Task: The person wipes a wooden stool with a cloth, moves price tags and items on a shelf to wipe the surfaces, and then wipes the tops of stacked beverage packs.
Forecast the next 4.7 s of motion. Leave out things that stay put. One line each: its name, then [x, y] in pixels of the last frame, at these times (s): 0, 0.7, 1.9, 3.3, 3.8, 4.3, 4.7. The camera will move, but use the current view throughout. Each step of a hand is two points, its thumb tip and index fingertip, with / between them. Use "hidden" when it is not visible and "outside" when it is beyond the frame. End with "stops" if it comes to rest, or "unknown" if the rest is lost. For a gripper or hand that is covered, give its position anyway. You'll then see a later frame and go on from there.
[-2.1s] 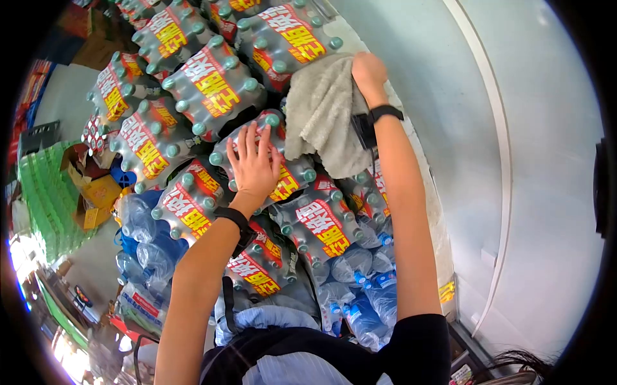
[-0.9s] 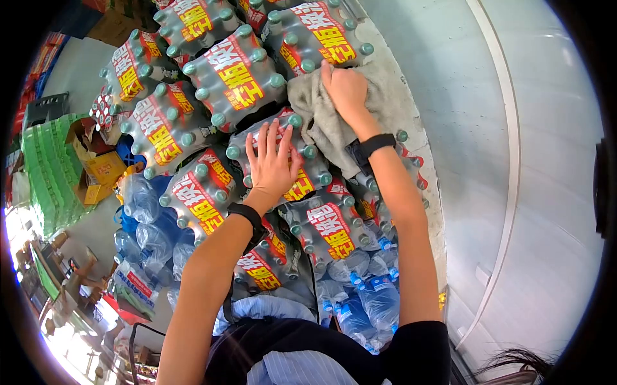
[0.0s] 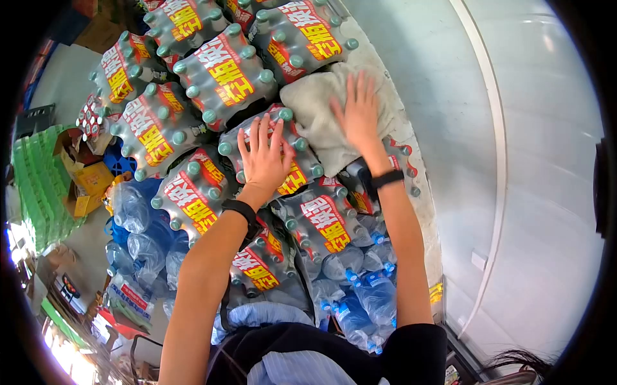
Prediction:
gray cleaning cloth: [333, 116] [341, 111] [333, 105] [348, 128] [345, 131] [349, 134] [340, 130]
right hand: [337, 97]/[353, 74] [366, 97]/[375, 98] [346, 97]/[357, 77] [340, 117]/[341, 107] [348, 118]/[354, 107] [354, 118]/[361, 109] [343, 123]/[345, 109]

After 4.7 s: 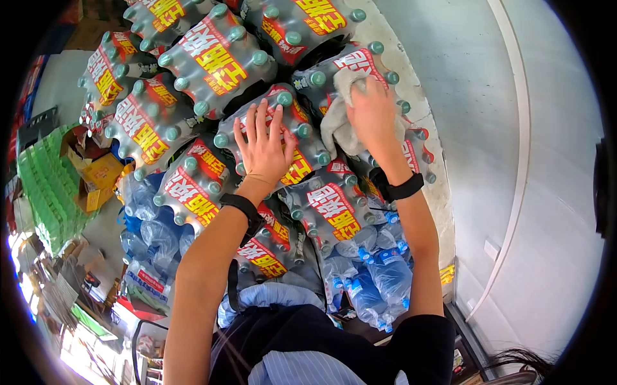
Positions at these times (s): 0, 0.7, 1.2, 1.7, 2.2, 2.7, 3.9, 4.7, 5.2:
gray cleaning cloth: [347, 114] [356, 107] [361, 109] [374, 138] [376, 137] [372, 142] [376, 139] [367, 101] [365, 116]
right hand: [350, 106]/[353, 90] [313, 83]/[321, 69] [316, 85]/[317, 76] [390, 120]/[400, 114] [393, 122]/[402, 113] [388, 128]/[398, 120] [388, 131]/[397, 127] [373, 43]/[387, 39] [362, 78]/[365, 70]

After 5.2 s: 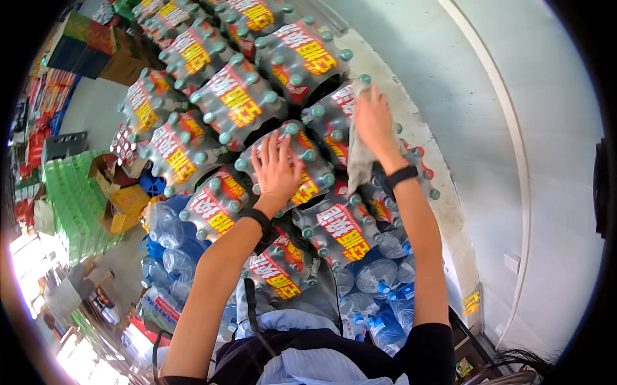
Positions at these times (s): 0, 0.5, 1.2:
gray cleaning cloth: [361, 140] [326, 192] [305, 183]
left hand: [295, 155]/[287, 134] [257, 188]/[246, 164] [201, 203]/[188, 192]
right hand: [354, 106]/[356, 99] [286, 178]/[290, 167] [280, 165]/[287, 161]

